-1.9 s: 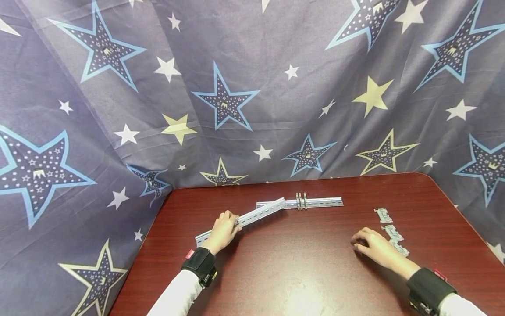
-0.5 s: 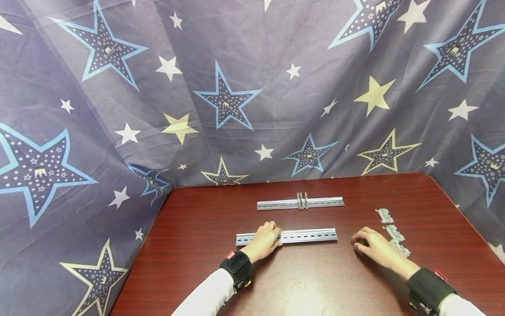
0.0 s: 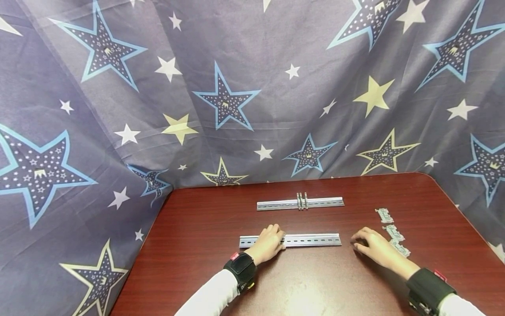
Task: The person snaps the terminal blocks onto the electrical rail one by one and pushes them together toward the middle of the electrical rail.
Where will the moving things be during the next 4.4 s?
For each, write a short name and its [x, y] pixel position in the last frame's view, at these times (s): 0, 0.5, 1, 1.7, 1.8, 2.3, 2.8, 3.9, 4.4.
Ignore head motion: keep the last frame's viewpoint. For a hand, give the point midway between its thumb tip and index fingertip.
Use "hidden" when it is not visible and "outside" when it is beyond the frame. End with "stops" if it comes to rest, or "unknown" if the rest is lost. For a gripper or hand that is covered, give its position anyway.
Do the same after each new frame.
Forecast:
silver slotted electrical rail: [290, 241] [292, 242] [292, 243] [292, 243] [292, 243] [292, 243] [293, 242] [307, 235] [311, 234]
left hand: [275, 240] [275, 242] [273, 242] [254, 242] [253, 242] [250, 244] [250, 243] [264, 236] [268, 235]
right hand: [342, 241] [341, 241] [335, 239] [323, 237] [322, 237] [318, 239] [319, 238] [333, 233] [336, 233]

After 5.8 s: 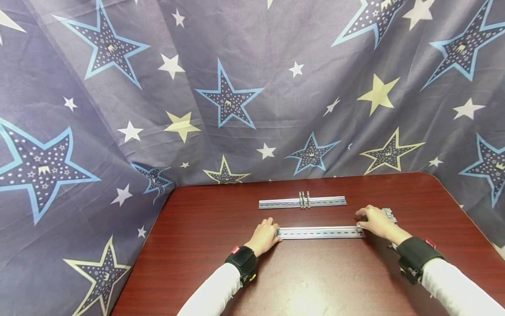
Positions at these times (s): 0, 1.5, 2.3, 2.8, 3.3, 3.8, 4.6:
gray terminal block: [389, 214] [385, 213] [384, 211] [383, 212] [371, 209] [355, 212] [328, 219]
right hand: [346, 219] [375, 214] [372, 210] [372, 211] [360, 207] [344, 208] [318, 214]

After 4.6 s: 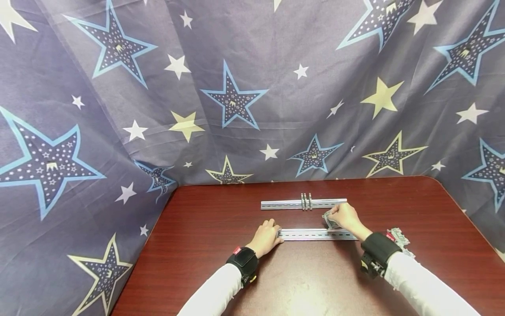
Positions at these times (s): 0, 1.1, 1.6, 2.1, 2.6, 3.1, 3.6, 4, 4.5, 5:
gray terminal block: [331, 220] [302, 229] [295, 233] [294, 233] stops
right hand: [321, 216] [295, 225] [287, 229] [285, 228] [284, 227] [282, 222] [281, 221] [281, 223] [285, 224] [298, 219]

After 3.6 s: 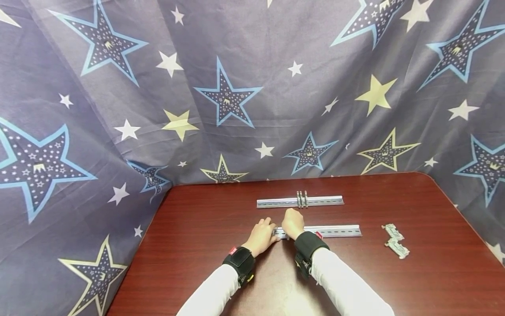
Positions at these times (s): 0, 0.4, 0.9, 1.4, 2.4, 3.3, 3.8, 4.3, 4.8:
right hand: [277, 219] [277, 221] [281, 223] [293, 217] [325, 216] [359, 219] [370, 220] [376, 224] [379, 231]

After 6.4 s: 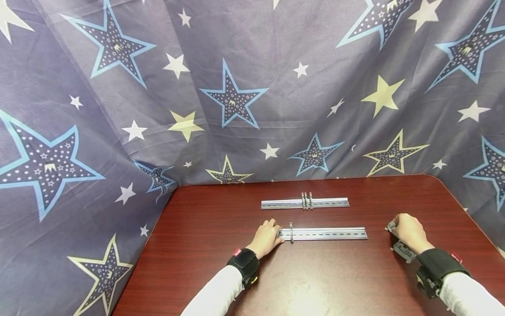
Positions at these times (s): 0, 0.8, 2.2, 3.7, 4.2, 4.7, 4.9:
gray terminal block: [393, 228] [378, 223] [334, 225] [308, 232] stops
right hand: [383, 227] [367, 219] [324, 220] [300, 229] [298, 228] stops

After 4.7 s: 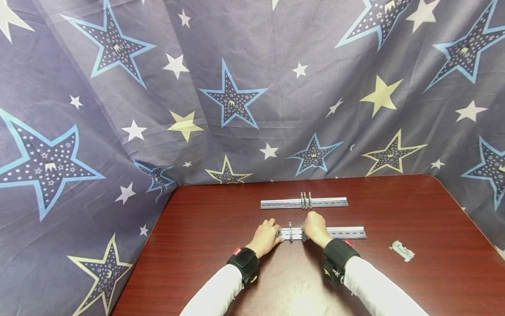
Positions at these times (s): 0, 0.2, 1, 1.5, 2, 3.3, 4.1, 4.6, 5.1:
right hand: [295, 226] [294, 225] [294, 221] [292, 224] [295, 223] [335, 223] [368, 232] [384, 241] [384, 246]

